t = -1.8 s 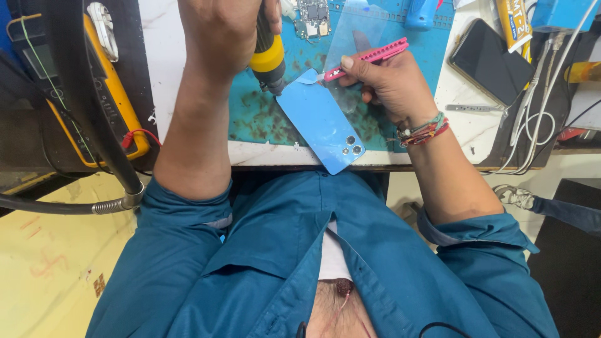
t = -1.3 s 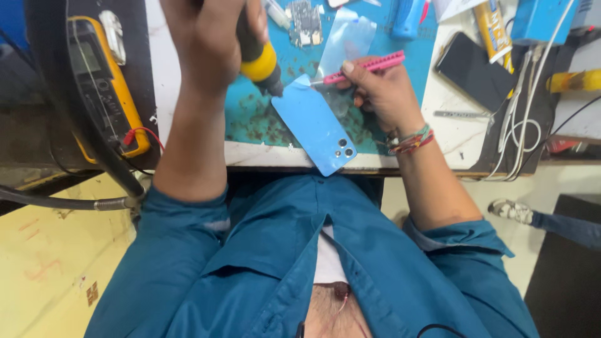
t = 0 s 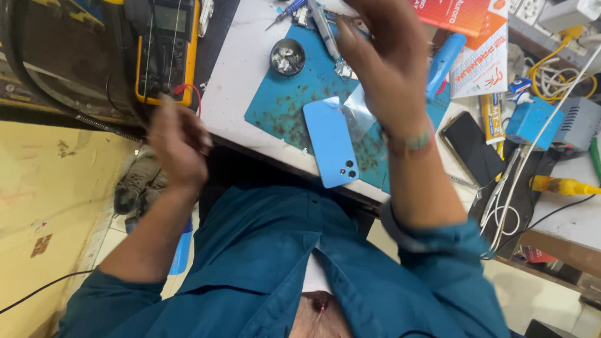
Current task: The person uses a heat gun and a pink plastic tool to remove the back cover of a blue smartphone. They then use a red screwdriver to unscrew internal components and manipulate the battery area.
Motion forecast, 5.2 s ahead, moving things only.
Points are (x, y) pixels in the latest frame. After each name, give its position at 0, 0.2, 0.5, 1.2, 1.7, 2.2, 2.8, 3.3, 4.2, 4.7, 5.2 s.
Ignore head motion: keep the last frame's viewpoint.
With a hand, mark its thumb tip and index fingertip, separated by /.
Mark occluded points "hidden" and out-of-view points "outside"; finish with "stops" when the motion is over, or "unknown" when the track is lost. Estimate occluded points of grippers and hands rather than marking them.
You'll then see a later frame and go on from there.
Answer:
wooden drawer: hidden (272, 165) (271, 164) (254, 174) (257, 186) (260, 181) (265, 184) (272, 188) (278, 180) (278, 180) hidden
greenish-white banknote: hidden hidden hidden (399, 195) (369, 198) (338, 200) (277, 174) (281, 171) hidden hidden hidden
purple banknote: hidden hidden hidden hidden hidden hidden (260, 147) (317, 153) hidden hidden hidden
left hand: (163, 107)/(189, 122) (243, 165)/(236, 158) (235, 164)/(222, 138) (219, 195)/(216, 187) (268, 183)/(254, 179) (286, 205)/(246, 175) (250, 152)/(244, 129) (267, 159)/(268, 171) (271, 181)/(258, 146) (274, 168)/(266, 140) (291, 169)/(282, 145)
right hand: (333, 34)/outside (281, 12)/outside (317, 50)/outside (413, 186)/(415, 177) (376, 198)/(386, 184) (348, 199)/(349, 185) (292, 200)/(289, 171) (321, 167)/(320, 159) (507, 138)/(517, 125) (512, 142)/(521, 130) (530, 144)/(543, 130)

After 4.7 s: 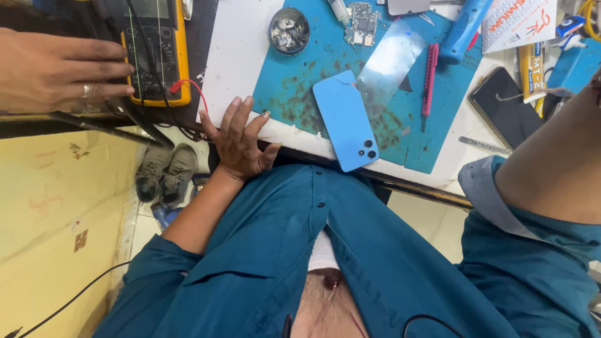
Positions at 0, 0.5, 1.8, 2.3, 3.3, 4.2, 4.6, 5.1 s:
blue smartphone: (346, 121) (346, 121) (346, 121) (346, 121) (345, 103) (344, 117) (343, 117) (344, 127)
blue phone back cover: (346, 121) (346, 121) (346, 121) (346, 121) (345, 103) (344, 117) (343, 117) (344, 127)
clear plastic sheet: (390, 64) (390, 64) (390, 64) (390, 64) (398, 74) (405, 88) (408, 88) (416, 84)
left hand: (277, 143)/(265, 115) (294, 143)/(281, 119) (321, 118)/(310, 96) (328, 120)/(319, 109) (354, 150)/(330, 73) (331, 154)/(322, 109) (330, 153)/(319, 101) (324, 160)/(318, 129)
right hand: (532, 93)/(544, 77) (554, 94)/(570, 76) outside (380, 112)/(400, 96) (368, 99)/(368, 99) (381, 90)/(379, 96) (381, 91)/(378, 96) (383, 88)/(379, 89)

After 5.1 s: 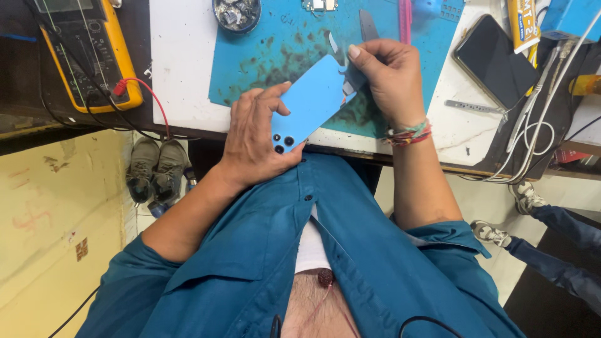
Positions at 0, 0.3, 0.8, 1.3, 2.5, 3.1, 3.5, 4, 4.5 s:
blue smartphone: (308, 104) (318, 111) (328, 126) (297, 50) (313, 121) (314, 127) (311, 121) (321, 130) (323, 132)
blue phone back cover: (308, 104) (318, 111) (328, 126) (297, 50) (313, 121) (314, 127) (311, 121) (321, 130) (323, 132)
clear plastic sheet: (390, 42) (401, 31) (362, 53) (420, 53) (362, 120) (361, 125) (356, 149) (369, 118) (397, 105)
left hand: (297, 141)/(282, 108) (295, 144)/(291, 120) (299, 153)/(303, 136) (232, 35)/outside (271, 73)/(324, 53) (274, 78)/(324, 56) (263, 71)/(320, 57) (286, 82)/(335, 71) (287, 80)/(339, 74)
right hand: (354, 52)/(351, 53) (359, 64)/(355, 60) (349, 96)/(348, 94) (369, 78)/(359, 70) (354, 103)/(349, 102) (355, 113)/(349, 116) (349, 138)/(348, 139) (354, 116)/(353, 121) (360, 106)/(358, 111)

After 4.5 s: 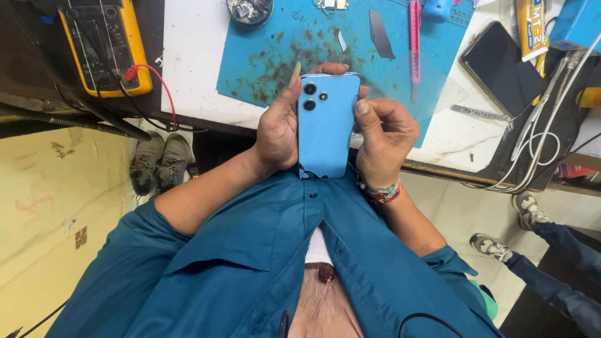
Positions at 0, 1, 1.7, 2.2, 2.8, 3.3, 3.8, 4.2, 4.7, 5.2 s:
blue smartphone: (327, 126) (340, 125) (340, 131) (345, 135) (338, 117) (348, 76) (350, 51) (343, 47) (334, 38) (334, 36)
blue phone back cover: (327, 126) (340, 125) (340, 131) (345, 135) (338, 117) (348, 76) (352, 51) (312, 49) (334, 38) (338, 37)
clear plastic sheet: (399, 101) (418, 45) (411, 51) (376, 48) (407, 41) (401, 60) (405, 41) (415, 24) (406, 31) (405, 27)
left hand: (293, 75)/(343, 71) (313, 88)/(362, 83) (314, 94)/(365, 110) (325, 90)/(376, 114) (310, 73)/(363, 90) (319, 28)/(372, 41) outside/(371, 19) outside/(360, 7) outside outside
right hand: (363, 103)/(360, 109) (392, 72)/(391, 58) (383, 89)/(386, 85) (349, 75)/(359, 75) (385, 69)/(384, 74) (389, 35)/(380, 45) (397, 22)/(375, 37) (398, 30)/(370, 29) (356, 70)/(393, 33) (348, 69)/(361, 56)

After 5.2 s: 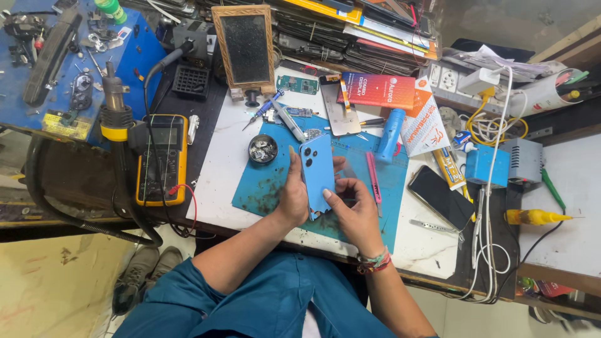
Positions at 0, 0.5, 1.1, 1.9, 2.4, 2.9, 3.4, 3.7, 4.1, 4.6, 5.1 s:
blue smartphone: (316, 175) (319, 173) (316, 177) (322, 172) (318, 169) (318, 178) (315, 178) (283, 159) (302, 187) (302, 175) (282, 170)
blue phone back cover: (319, 176) (321, 174) (354, 167) (365, 164) (360, 167) (365, 180) (363, 179) (393, 180) (356, 154) (324, 122) (324, 122)
left hand: (288, 153)/(330, 149) (288, 153)/(331, 152) (316, 159)/(323, 168) (313, 162)/(317, 167) (317, 160)/(320, 145) (325, 171)/(329, 157) (322, 171)/(326, 158) (292, 152)/(293, 139) (302, 171)/(312, 165) (296, 164)/(301, 153) (297, 184)/(281, 148)
right hand: (327, 194)/(336, 187) (334, 192)/(341, 188) (381, 168)/(367, 170) (393, 163)/(380, 164) (371, 179)/(361, 173) (360, 190)/(355, 187) (361, 192)/(355, 188) (386, 189)/(380, 185) (350, 160)/(352, 149) (318, 201)/(314, 195) (334, 205)/(337, 198)

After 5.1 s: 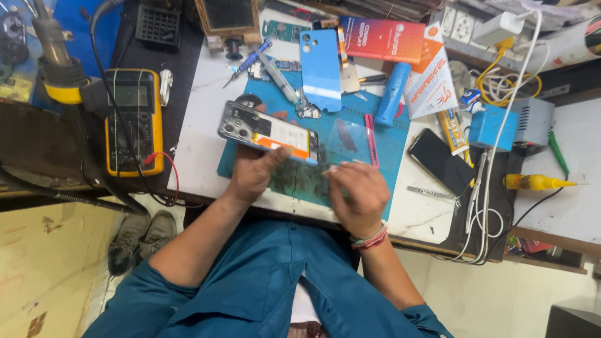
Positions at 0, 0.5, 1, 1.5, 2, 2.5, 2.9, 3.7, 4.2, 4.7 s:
blue smartphone: (269, 133) (274, 144) (288, 147) (307, 165) (306, 168) (314, 170) stops
clear plastic sheet: (350, 138) (351, 133) (381, 169) (395, 131) stops
small blue cover shard: (316, 135) (316, 135) (316, 135) (316, 135) (313, 134) (345, 118) stops
left hand: (287, 149)/(267, 106) (288, 152)/(271, 115) (294, 170)/(283, 121) (308, 183)/(316, 176) (318, 189)/(327, 198) (321, 200)/(330, 204) (291, 195)/(296, 141) (290, 187)/(289, 142) (301, 193)/(293, 138) (301, 193)/(293, 140)
right hand: (328, 173)/(332, 166) (347, 159)/(366, 132) (361, 163)/(365, 151) (359, 141)/(363, 136) (311, 142)/(318, 126) (363, 116)/(363, 112) (377, 176)/(383, 173) (374, 173)/(383, 164) (403, 167)/(411, 160) (402, 183)/(409, 195)

